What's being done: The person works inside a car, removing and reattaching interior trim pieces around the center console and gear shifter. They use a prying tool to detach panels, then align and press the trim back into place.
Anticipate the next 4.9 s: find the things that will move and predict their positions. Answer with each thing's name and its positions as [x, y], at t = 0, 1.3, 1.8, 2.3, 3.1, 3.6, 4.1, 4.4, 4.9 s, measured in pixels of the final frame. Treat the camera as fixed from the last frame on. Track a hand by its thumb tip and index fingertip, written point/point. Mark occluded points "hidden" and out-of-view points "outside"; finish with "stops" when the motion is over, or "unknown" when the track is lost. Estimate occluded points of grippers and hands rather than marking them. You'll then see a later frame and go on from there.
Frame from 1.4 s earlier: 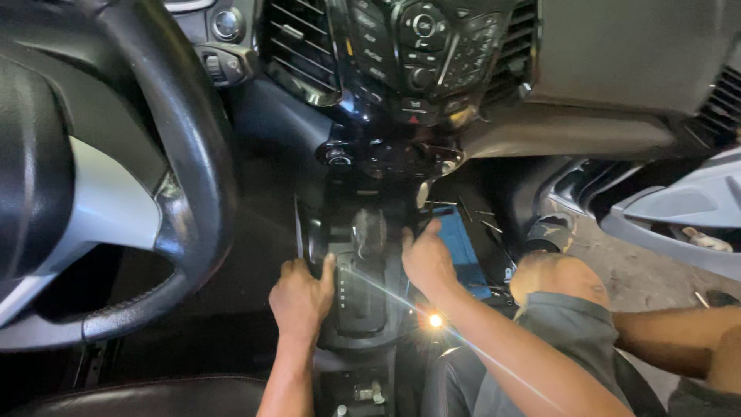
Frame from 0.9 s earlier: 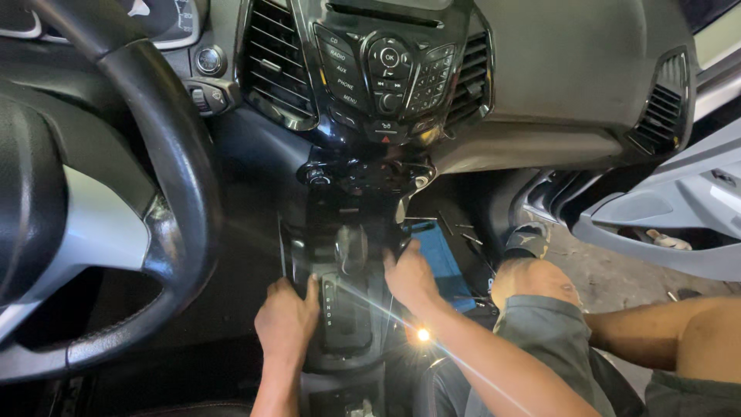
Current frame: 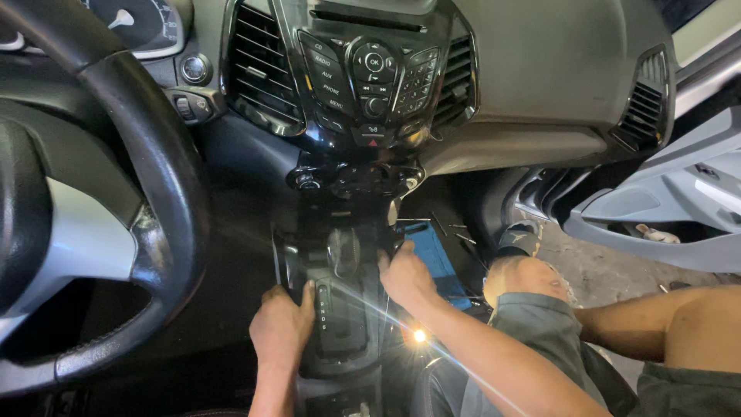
glossy black gear shifter trim panel: [339, 290] [347, 284] [340, 280] [340, 283] [347, 283] [337, 281] [355, 279] [354, 280] [357, 285]
left hand: [311, 283]/[283, 300] [299, 288]/[281, 306] [307, 286]/[292, 293] [307, 282]/[292, 293] [312, 281]/[290, 292] [313, 289]/[295, 294] [319, 301]/[298, 294] [326, 286]/[302, 290] [325, 287]/[294, 285]
right hand: [381, 253]/[406, 253] [376, 248]/[405, 234] [270, 245]/[294, 211] [272, 239]/[275, 237] [285, 243]/[288, 236] [267, 242]/[276, 222] [384, 303]/[396, 294] [382, 297]/[398, 287] [383, 289]/[410, 276]

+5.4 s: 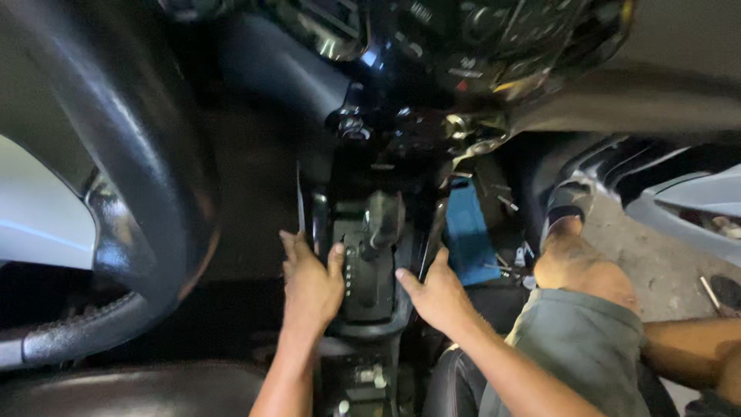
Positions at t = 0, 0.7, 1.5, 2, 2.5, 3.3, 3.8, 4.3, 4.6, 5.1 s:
glossy black gear shifter trim panel: [370, 261] [378, 267] [406, 237] [415, 254] [383, 273] [394, 256] [403, 249] [392, 273] [389, 268] [389, 266]
left hand: [336, 245]/[296, 228] [330, 245]/[291, 225] [342, 237]/[298, 207] [337, 209]/[298, 198] [293, 211]/[276, 197] [319, 211]/[287, 200] [317, 270]/[305, 296] [303, 326]/[303, 332] [309, 342]/[314, 344] [301, 314]/[279, 334]
right hand: [402, 269]/[437, 240] [410, 227]/[444, 205] [414, 223]/[451, 206] [420, 228]/[460, 197] [438, 245]/[432, 203] [437, 264]/[431, 209] [426, 323]/[435, 261] [429, 307]/[419, 291] [421, 311]/[417, 291] [440, 320]/[437, 314]

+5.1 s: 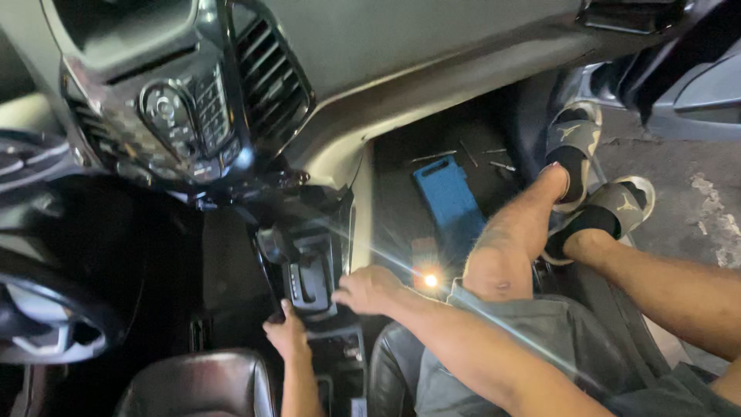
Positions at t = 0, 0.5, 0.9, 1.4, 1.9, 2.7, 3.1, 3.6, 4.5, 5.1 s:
glossy black gear shifter trim panel: [304, 264] [329, 272] [315, 264] [290, 266] [317, 272] [263, 237] stops
smartphone in orange case: [426, 263] [426, 263] [426, 263] [426, 263] [426, 263] [390, 286] [371, 297] [373, 314] [358, 319] [366, 301]
left hand: [287, 300]/[282, 314] [289, 241]/[278, 228] [260, 230]/[261, 226] [285, 258]/[258, 240] [282, 251]/[263, 236] [326, 277]/[314, 250] [298, 282]/[303, 280] [294, 270]/[301, 270] [297, 279]/[303, 279] [301, 266]/[307, 268]
right hand: [333, 299]/[349, 292] [341, 333]/[342, 326] [332, 309]/[332, 303] [338, 226]/[346, 204] [428, 202]/[429, 201] [388, 261]/[391, 249] [354, 181]/[351, 186] [394, 207]/[391, 192] [382, 207]/[379, 199] [357, 175]/[353, 175]

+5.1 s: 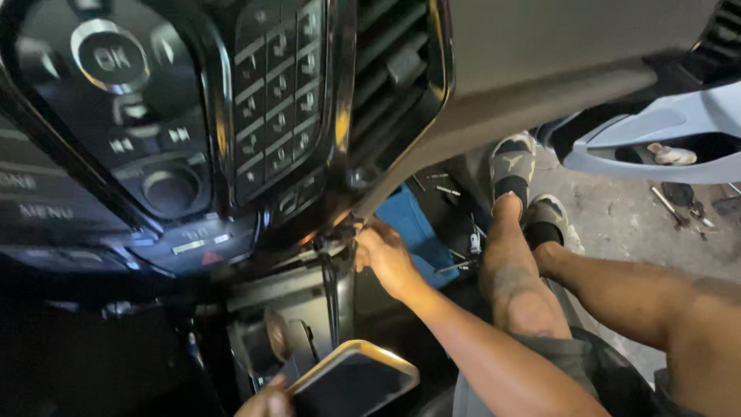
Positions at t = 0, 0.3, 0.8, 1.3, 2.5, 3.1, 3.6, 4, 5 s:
glossy black gear shifter trim panel: [278, 345] [278, 345] [278, 345] [267, 321] [276, 382] [282, 371] [274, 367] [280, 363] [273, 386]
smartphone in orange case: [347, 385] [296, 378] [288, 371] [282, 374] [232, 381] [229, 382] [173, 390] [80, 396] [104, 379]
left hand: [279, 370]/[281, 367] [231, 371]/[238, 367] [224, 371]/[231, 357] [210, 381]/[230, 368] [262, 395]/[161, 385] [259, 385]/[152, 376] [208, 382]/[141, 390] [150, 402]/[3, 404] [170, 393]/[38, 380]
right hand: [360, 227]/[350, 227] [358, 231]/[354, 246] [347, 237]/[338, 234] [331, 288]/[340, 242] [317, 301]/[351, 286] [315, 291]/[345, 280] [319, 271]/[350, 266] [328, 265]/[362, 256] [337, 309]/[376, 290]

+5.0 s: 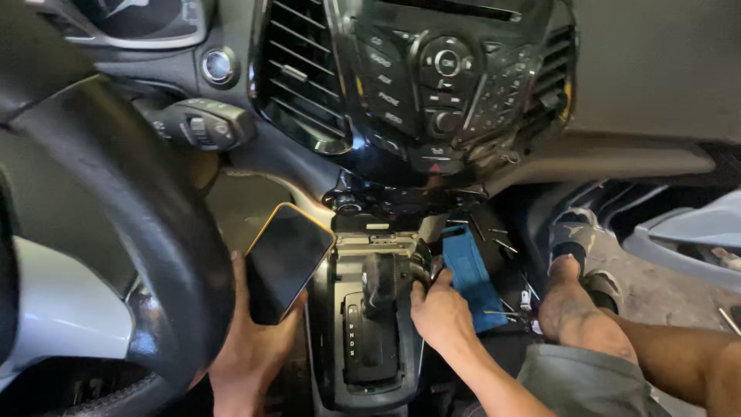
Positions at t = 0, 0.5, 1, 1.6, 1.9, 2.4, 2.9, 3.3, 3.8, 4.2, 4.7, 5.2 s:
glossy black gear shifter trim panel: [370, 322] [378, 319] [377, 322] [371, 319] [342, 326] [342, 326] [342, 326] [342, 326] [342, 326] [342, 326] [363, 321] [371, 318]
smartphone in orange case: [281, 262] [330, 260] [325, 262] [330, 257] [300, 290] [302, 274] hidden hidden hidden [314, 285] [482, 378] outside
left hand: [302, 298]/[235, 251] [340, 292]/[286, 239] [333, 288]/[289, 241] [327, 291]/[292, 235] [287, 336]/[251, 290] [248, 360]/[234, 329] [231, 351]/[222, 327] [234, 349]/[227, 327] [240, 335]/[229, 315] [331, 356]/[266, 288] [333, 303]/[296, 322] [342, 353]/[311, 348]
right hand: [418, 282]/[450, 275] [417, 272]/[445, 265] [409, 263]/[434, 264] [439, 251]/[447, 239] [353, 397]/[357, 386] outside [289, 355]/[280, 353] [230, 333]/[228, 321] [278, 255]/[276, 231] [323, 298]/[302, 271] [492, 366]/[466, 339] [510, 396]/[478, 371]

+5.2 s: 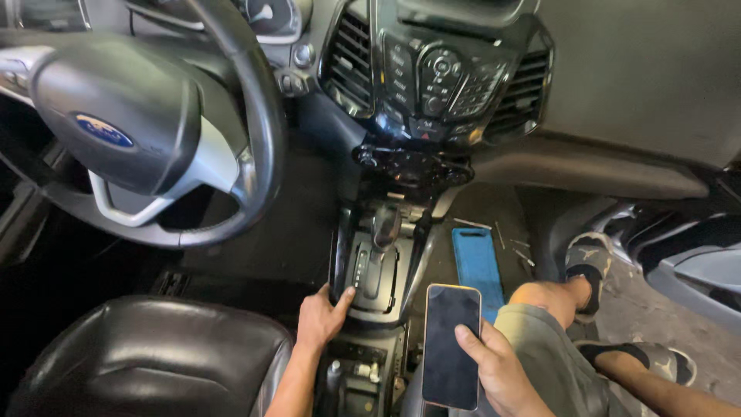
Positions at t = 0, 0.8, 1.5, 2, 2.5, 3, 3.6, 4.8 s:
glossy black gear shifter trim panel: [379, 266] [374, 260] [383, 270] [375, 263] [387, 264] [384, 267] [383, 260] [404, 262]
smartphone in orange case: [452, 346] [442, 345] [440, 365] [460, 361] [483, 388] [522, 352] [520, 354] [531, 370]
left hand: [352, 288]/[331, 285] [346, 279]/[327, 281] [365, 204]/[342, 205] [343, 270]/[327, 272] [349, 267]/[330, 268] [354, 305]/[346, 318] [351, 303]/[353, 316] [372, 253]/[344, 262]
right hand: [461, 328]/[445, 313] [450, 333]/[439, 316] [450, 356]/[435, 334] [468, 350]/[454, 333] [489, 372]/[469, 357] [530, 337]/[508, 330] [527, 337]/[499, 329] [534, 353]/[506, 342]

